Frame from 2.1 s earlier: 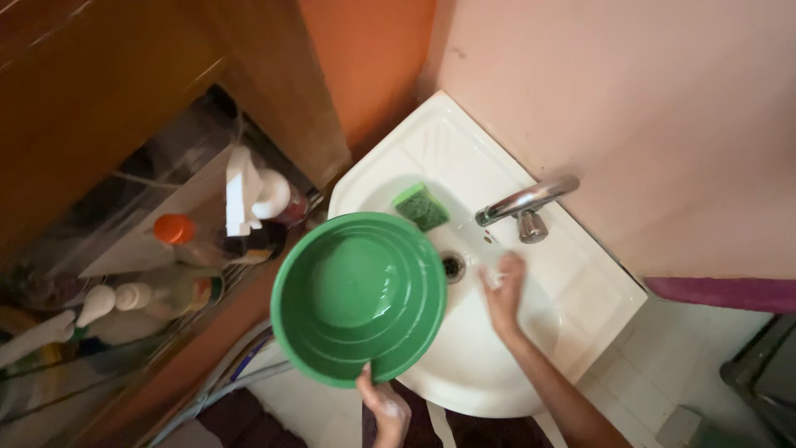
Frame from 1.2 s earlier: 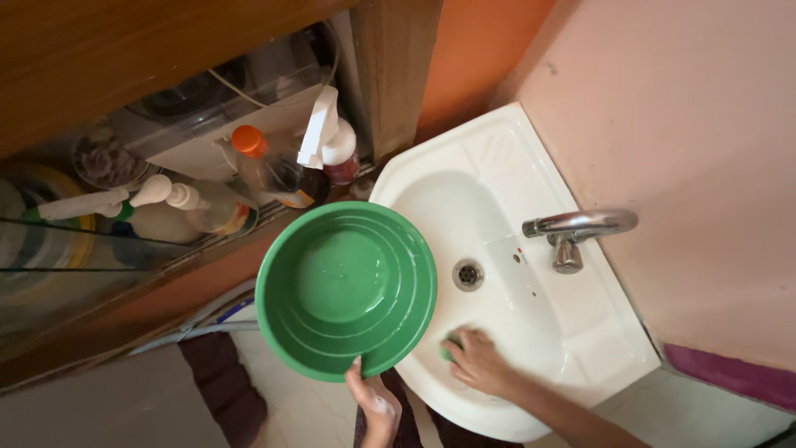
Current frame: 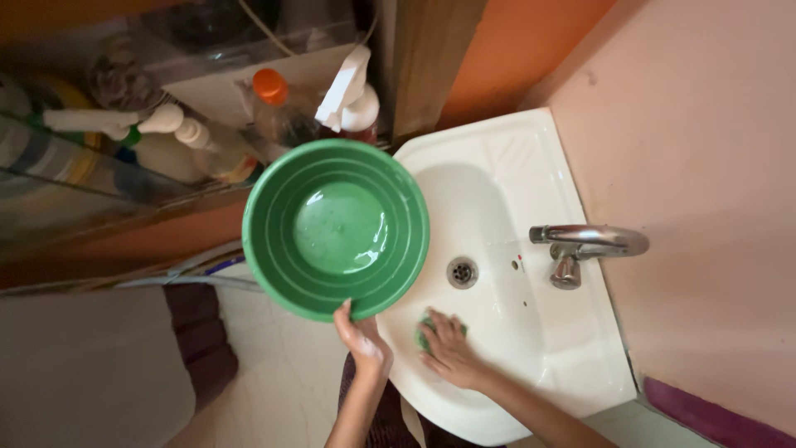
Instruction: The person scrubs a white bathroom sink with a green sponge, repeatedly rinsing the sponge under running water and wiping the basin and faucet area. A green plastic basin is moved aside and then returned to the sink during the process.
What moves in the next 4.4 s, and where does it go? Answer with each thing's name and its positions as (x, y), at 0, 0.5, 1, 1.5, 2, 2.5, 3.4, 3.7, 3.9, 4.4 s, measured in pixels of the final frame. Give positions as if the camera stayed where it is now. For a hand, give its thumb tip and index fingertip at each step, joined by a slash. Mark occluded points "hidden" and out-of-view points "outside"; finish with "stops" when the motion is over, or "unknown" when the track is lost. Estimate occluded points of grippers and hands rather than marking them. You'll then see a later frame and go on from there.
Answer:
green plastic basin: (337, 230) (294, 257) (245, 287) (264, 273) (280, 266) (284, 273) (284, 312) (295, 321) (295, 324) (309, 315)
green sponge: (439, 331) (408, 229) (392, 190) (450, 152) (533, 207) (390, 234) (457, 333) (412, 322) (445, 381) (457, 343)
left hand: (344, 305)/(350, 290) (319, 328)/(329, 305) (282, 351)/(289, 334) (286, 337)/(296, 316) (299, 331)/(312, 315) (306, 340)/(313, 324) (315, 375)/(321, 351) (327, 385)/(331, 364) (330, 389)/(333, 367) (334, 384)/(340, 358)
right hand: (422, 354)/(424, 326) (401, 233)/(411, 225) (393, 209)/(415, 175) (421, 174)/(429, 152) (496, 213)/(532, 193) (368, 294)/(373, 248) (448, 359)/(442, 326) (399, 345)/(404, 306) (450, 405)/(439, 365) (439, 394)/(440, 359)

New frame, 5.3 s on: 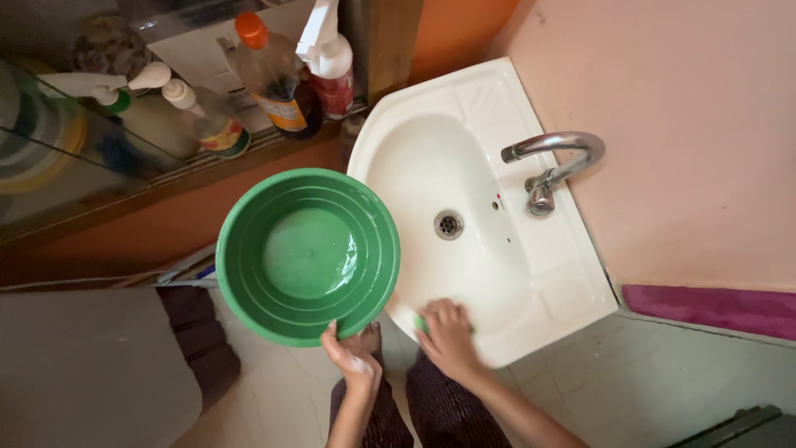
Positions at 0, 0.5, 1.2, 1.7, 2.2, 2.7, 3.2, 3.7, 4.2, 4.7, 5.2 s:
green plastic basin: (308, 256) (313, 263) (346, 250) (347, 253) (345, 250) (322, 262) (309, 248) (316, 232) (285, 232) (270, 233) (252, 233)
green sponge: (433, 322) (499, 317) (455, 314) (437, 294) (430, 289) (426, 274) (422, 285) (456, 260) (466, 270) (416, 316) (382, 260)
left hand: (329, 325)/(342, 312) (340, 329)/(345, 313) (365, 321)/(372, 309) (371, 321)/(377, 305) (369, 321)/(373, 306) (358, 329)/(363, 310) (337, 315)/(341, 299) (327, 303)/(334, 286) (296, 300)/(308, 281) (280, 301)/(291, 286) (269, 302)/(277, 289)
right hand: (422, 325)/(429, 313) (473, 322)/(477, 306) (440, 316)/(446, 303) (428, 305)/(436, 291) (419, 301)/(430, 278) (416, 289)/(426, 262) (417, 290)/(426, 282) (442, 258)/(456, 255) (430, 269)/(451, 253) (384, 322)/(403, 293) (371, 262)/(381, 241)

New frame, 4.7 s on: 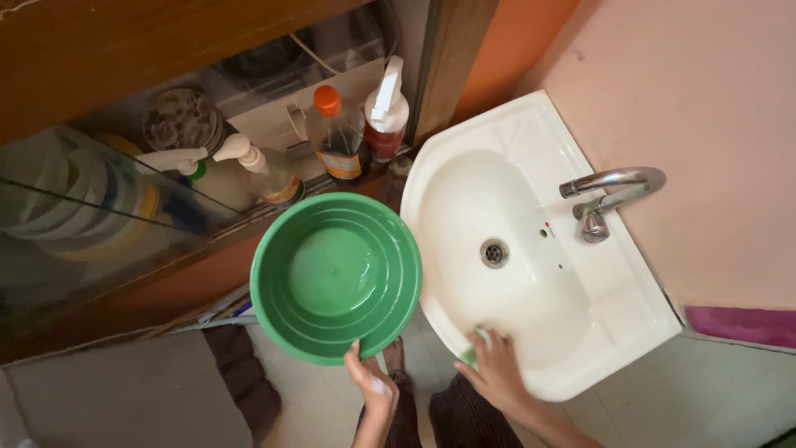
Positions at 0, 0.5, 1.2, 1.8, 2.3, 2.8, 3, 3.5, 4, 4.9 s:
green plastic basin: (336, 277) (317, 278) (337, 283) (357, 271) (378, 269) (387, 290) (384, 292) (381, 295) (380, 289) (387, 273)
green sponge: (480, 351) (439, 295) (502, 334) (530, 362) (502, 357) (521, 267) (508, 338) (465, 295) (466, 289) (507, 268)
left hand: (352, 345)/(358, 328) (340, 345)/(343, 331) (353, 348)/(358, 333) (377, 334)/(380, 316) (398, 335)/(401, 316) (409, 361)/(410, 340) (410, 359)/(409, 341) (412, 359)/(410, 341) (415, 350)/(419, 328) (413, 341)/(417, 323)
right hand: (449, 359)/(463, 328) (429, 298)/(434, 276) (487, 339)/(488, 322) (507, 377)/(507, 350) (485, 367)/(482, 348) (495, 290)/(502, 263) (488, 349)/(486, 329) (450, 308)/(454, 280) (448, 313)/(446, 281) (488, 291)/(492, 262)

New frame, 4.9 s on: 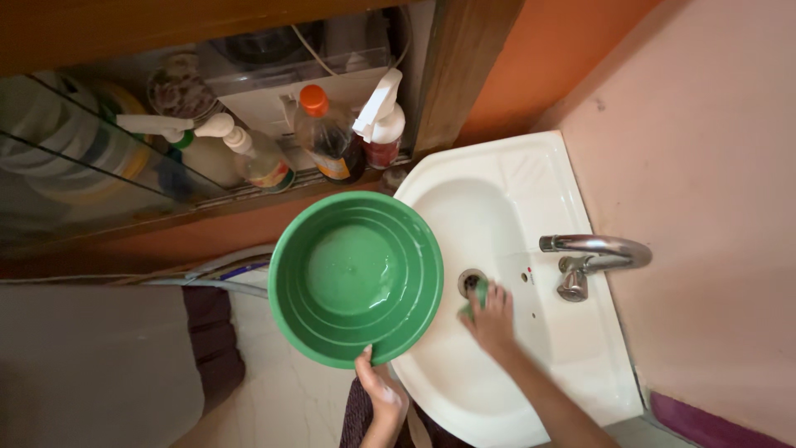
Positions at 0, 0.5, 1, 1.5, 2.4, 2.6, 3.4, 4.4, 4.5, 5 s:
green plastic basin: (356, 277) (360, 274) (343, 282) (350, 282) (337, 288) (335, 299) (356, 298) (376, 276) (378, 271) (385, 262)
green sponge: (480, 296) (458, 328) (493, 264) (499, 346) (504, 241) (510, 267) (521, 290) (480, 334) stops
left hand: (365, 350)/(375, 333) (363, 346)/(372, 331) (349, 354)/(358, 338) (351, 352)/(359, 336) (336, 363)/(345, 342) (336, 372)/(343, 350) (353, 371)/(361, 352) (378, 346)/(387, 328) (378, 342)/(386, 325) (377, 333)/(384, 319)
right hand: (456, 314)/(467, 287) (444, 319)/(453, 330) (471, 263)/(489, 254) (463, 360)/(475, 342) (491, 263)/(486, 242) (497, 290)/(494, 267) (512, 314)/(512, 286) (548, 262)/(553, 269) (540, 264)/(553, 276) (545, 271)/(553, 276)

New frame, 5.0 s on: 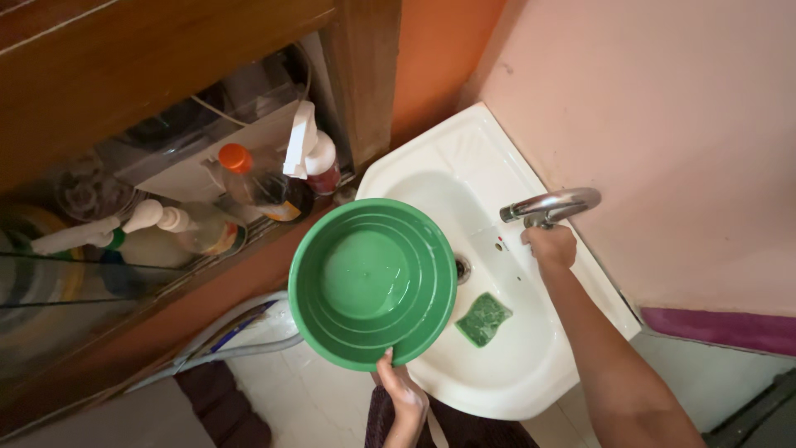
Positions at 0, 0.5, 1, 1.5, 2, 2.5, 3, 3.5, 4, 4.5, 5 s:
green plastic basin: (372, 283) (376, 280) (385, 286) (367, 307) (368, 312) (396, 294) (393, 298) (384, 300) (391, 295) (387, 286) (394, 262)
curved chrome faucet spout: (552, 200) (552, 200) (552, 200) (552, 200) (557, 194) (563, 224) (558, 217) (564, 224) (554, 213) stops
left hand: (388, 355)/(390, 338) (392, 351)/(397, 335) (400, 358)/(404, 341) (390, 377)/(392, 359) (393, 379)/(394, 360) (411, 367)/(415, 350) (408, 366)/(412, 348) (400, 369)/(404, 350) (399, 366)/(403, 350) (391, 358)/(395, 344) (394, 336)/(404, 322)
right hand: (524, 239)/(533, 241) (529, 228)/(537, 234) (528, 225)/(538, 235) (452, 343)/(476, 307) (519, 183)/(512, 197) (500, 216)/(518, 234) (500, 209)/(517, 236) (513, 237)/(520, 240) (522, 238)/(558, 215) (527, 220)/(542, 221) (540, 205)/(545, 216)

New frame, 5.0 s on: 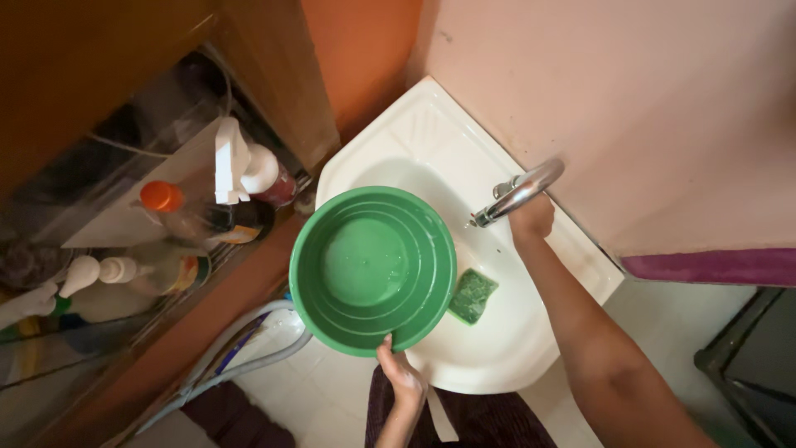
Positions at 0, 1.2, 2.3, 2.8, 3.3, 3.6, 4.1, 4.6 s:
green plastic basin: (372, 270) (352, 326) (417, 221) (433, 121) (426, 106) stops
green sponge: (471, 295) (440, 345) (448, 327) (468, 342) (468, 317) (401, 275) (397, 241) (421, 255)
curved chrome faucet spout: (521, 193) (521, 193) (521, 193) (521, 193) (530, 191) (551, 199) (533, 189) (533, 189)
left hand: (387, 342)/(395, 325) (382, 391)/(383, 372) (411, 292)/(409, 278) (425, 165)/(402, 169) (497, 212)/(480, 190) (552, 214)/(529, 214) (406, 259)/(399, 250) (396, 249)/(387, 249)
right hand: (515, 184)/(522, 193) (422, 367)/(427, 333) (444, 351)/(445, 331) (449, 371)/(457, 333) (453, 344)/(454, 315) (384, 294)/(393, 267) (381, 269)/(393, 241) (398, 282)/(414, 252)

